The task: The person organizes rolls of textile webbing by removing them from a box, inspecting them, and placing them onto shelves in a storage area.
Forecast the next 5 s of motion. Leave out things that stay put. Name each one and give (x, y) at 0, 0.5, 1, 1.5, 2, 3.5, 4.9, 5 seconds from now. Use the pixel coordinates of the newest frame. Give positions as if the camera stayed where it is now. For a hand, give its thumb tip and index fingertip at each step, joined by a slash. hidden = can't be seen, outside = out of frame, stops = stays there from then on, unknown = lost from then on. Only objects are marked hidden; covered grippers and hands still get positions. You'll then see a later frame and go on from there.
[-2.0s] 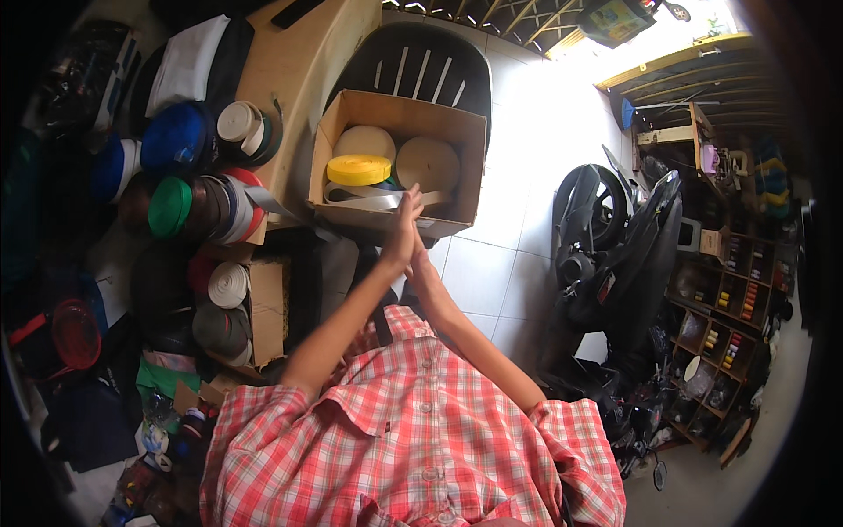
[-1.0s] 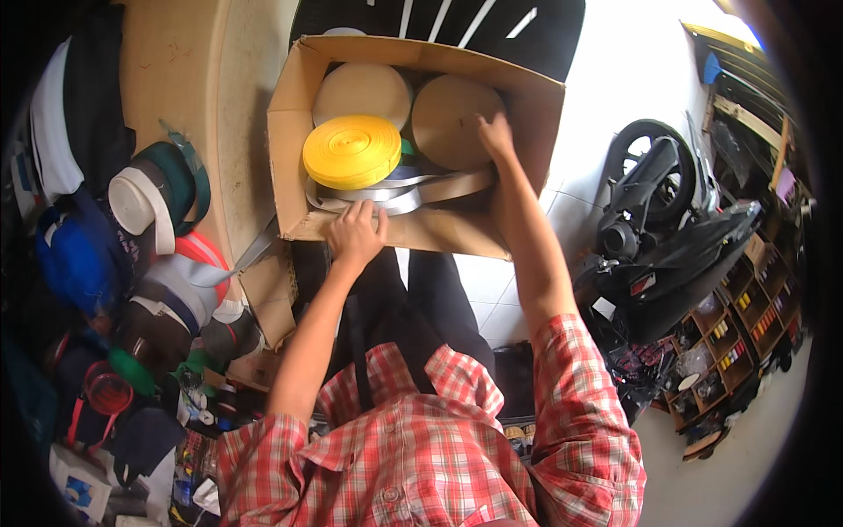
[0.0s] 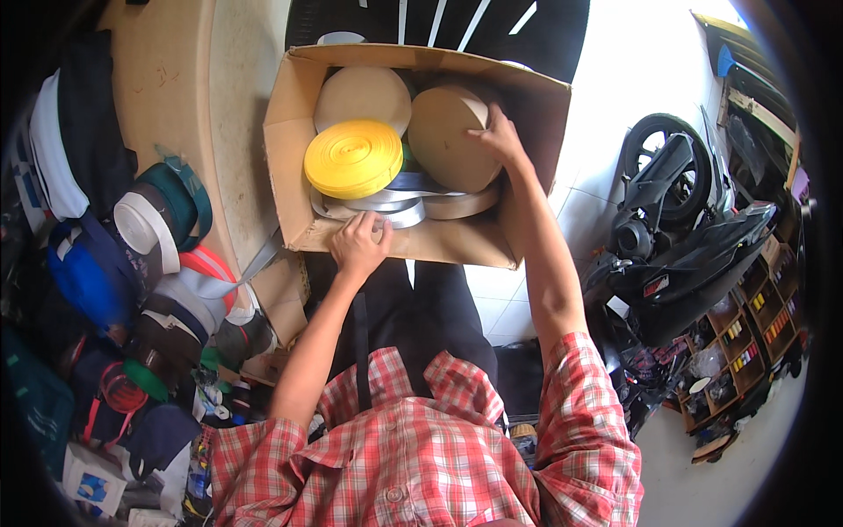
large beige webbing roll: (454, 137) (449, 166) (383, 324) (374, 485) outside (314, 498) (304, 475) (309, 483)
left hand: (385, 220)/(378, 224) (394, 213)/(380, 208) (337, 295)/(333, 228) (310, 429)/(292, 336) outside/(413, 516) (324, 502)/(306, 495) (333, 491)/(326, 485) (335, 497)/(329, 489)
right hand: (466, 129)/(481, 113) (480, 167)/(502, 161) (469, 308)/(503, 248) (483, 402)/(528, 335) (562, 404)/(569, 351) (314, 463)/(289, 435) (276, 443)/(277, 434) (280, 455)/(280, 447)

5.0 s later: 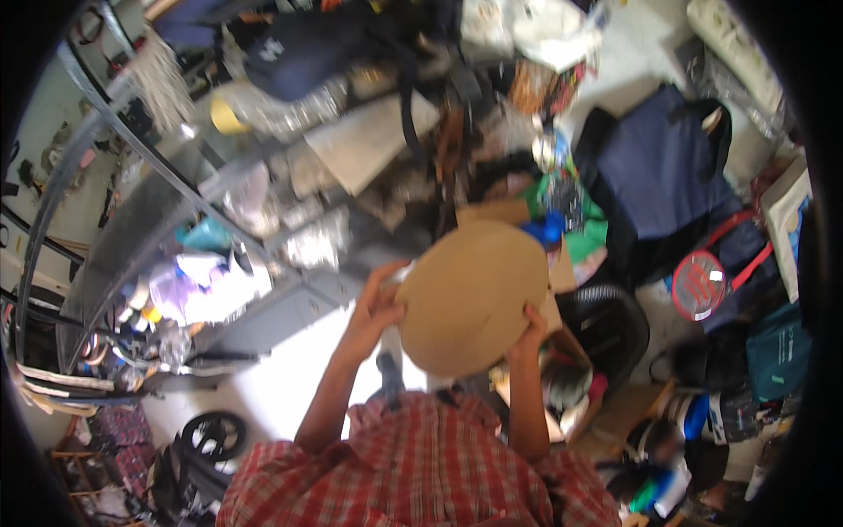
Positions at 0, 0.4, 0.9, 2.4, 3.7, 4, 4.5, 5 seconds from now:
large beige webbing roll: (472, 298) (386, 200) (371, 71) hidden hidden hidden hidden hidden
left hand: (403, 309)/(404, 268) (322, 222)/(301, 167) (278, 105)/(263, 60) unknown
right hand: (528, 307)/(516, 285) (479, 231)/(505, 195) (480, 131)/(525, 97) unknown

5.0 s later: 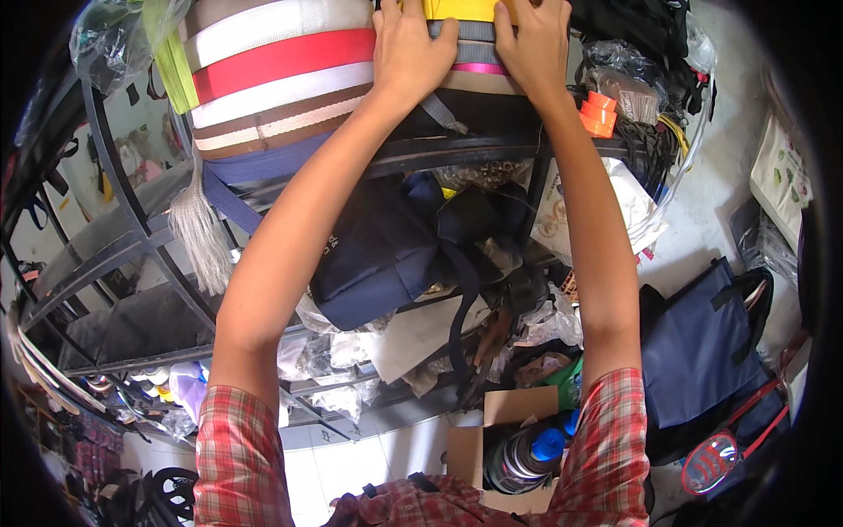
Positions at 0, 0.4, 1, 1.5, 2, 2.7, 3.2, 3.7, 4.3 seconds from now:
left hand: (450, 24)/outside (458, 42)/outside (184, 87)/(210, 81) (189, 85)/(195, 92) (183, 90)/(208, 76) (241, 85)/(214, 87) (393, 227)/(406, 165) (538, 461)/(572, 426) unknown
right hand: (508, 5)/outside (489, 58)/(511, 10) (558, 81)/(578, 70) (564, 59)/(536, 66) (563, 58)/(527, 70) (537, 89)/(561, 81) (428, 382)/(423, 248) (452, 523)/(509, 478) outside

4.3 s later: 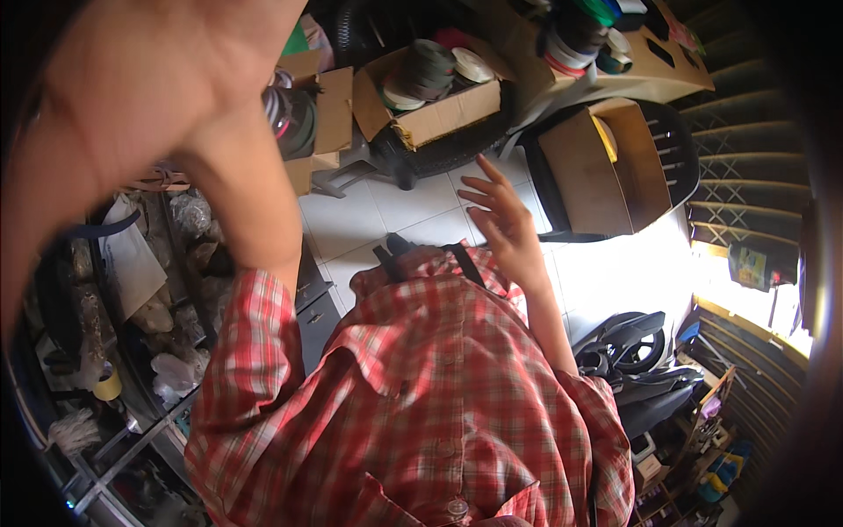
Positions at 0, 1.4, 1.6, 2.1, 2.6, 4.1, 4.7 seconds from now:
left hand: (114, 154)/outside (646, 174)/(651, 170) (632, 164)/(639, 164) (592, 170)/(592, 166) (584, 156)/(605, 160) (623, 147)/(634, 150) (586, 174)/(591, 170)
right hand: (475, 214)/(466, 184) (661, 238)/(670, 238) (659, 228)/(666, 228) (617, 210)/(615, 209) (612, 210)/(610, 213) stops

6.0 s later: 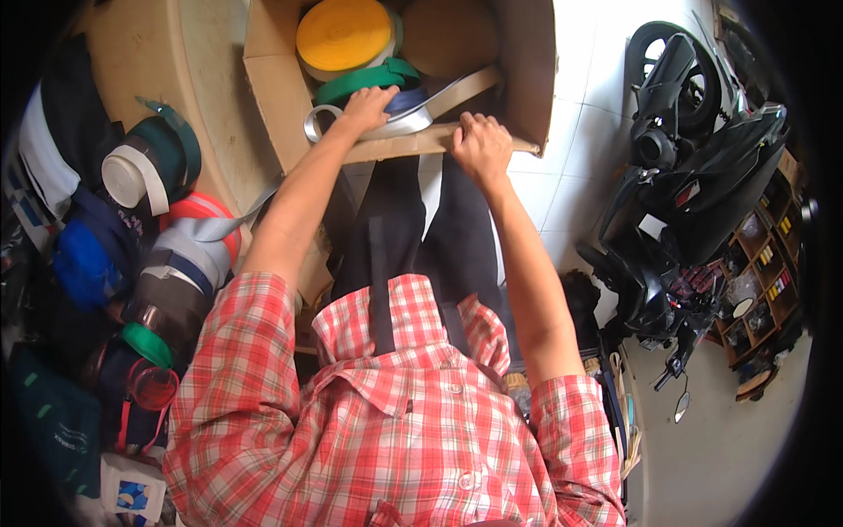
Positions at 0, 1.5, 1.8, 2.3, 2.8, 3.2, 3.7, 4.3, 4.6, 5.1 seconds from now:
navy webbing roll: (403, 100) (260, 285) (221, 407) (216, 498) outside outside outside outside outside (212, 508)
left hand: (386, 113)/(397, 89) (254, 273)/(212, 228) (163, 344)/(110, 311) (196, 362)/(172, 295) (282, 401)/(223, 373) (205, 437)/(153, 419) (160, 485)/(132, 441) (156, 451)/(138, 395) (142, 419)/(120, 350) (169, 402)/(157, 326)
right hand: (460, 127)/(467, 126) (371, 173)/(353, 103) (374, 160)/(375, 65) (410, 416)/(407, 256) (306, 438)/(244, 425) (226, 491)/(168, 514) unknown

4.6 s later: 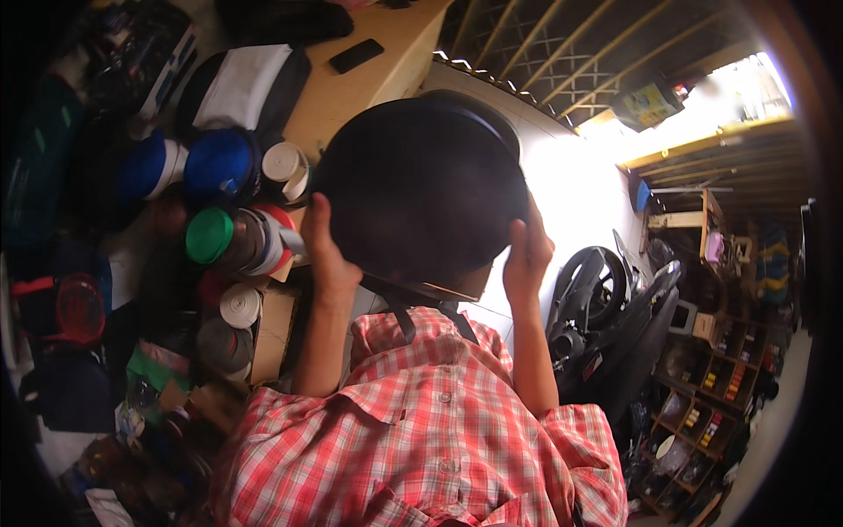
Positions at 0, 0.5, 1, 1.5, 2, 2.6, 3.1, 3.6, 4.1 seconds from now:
navy webbing roll: (420, 192) (438, 204) (401, 208) (407, 208) (366, 137) (329, 120) stops
left hand: (311, 194)/(338, 174) (373, 204)/(383, 192) (366, 220)/(354, 212) (364, 221)/(356, 208) (350, 223)/(364, 221) (365, 249)/(375, 249) (391, 249)/(389, 248) (427, 251)/(428, 252) (424, 253)/(424, 254)
right hand: (521, 217)/(527, 186) (537, 221)/(532, 204) (462, 209)/(482, 185) (458, 215)/(470, 197) (400, 136)/(416, 127) (368, 130)/(374, 122) (458, 228)/(466, 232) (457, 231)/(464, 223) (452, 234)/(457, 224)

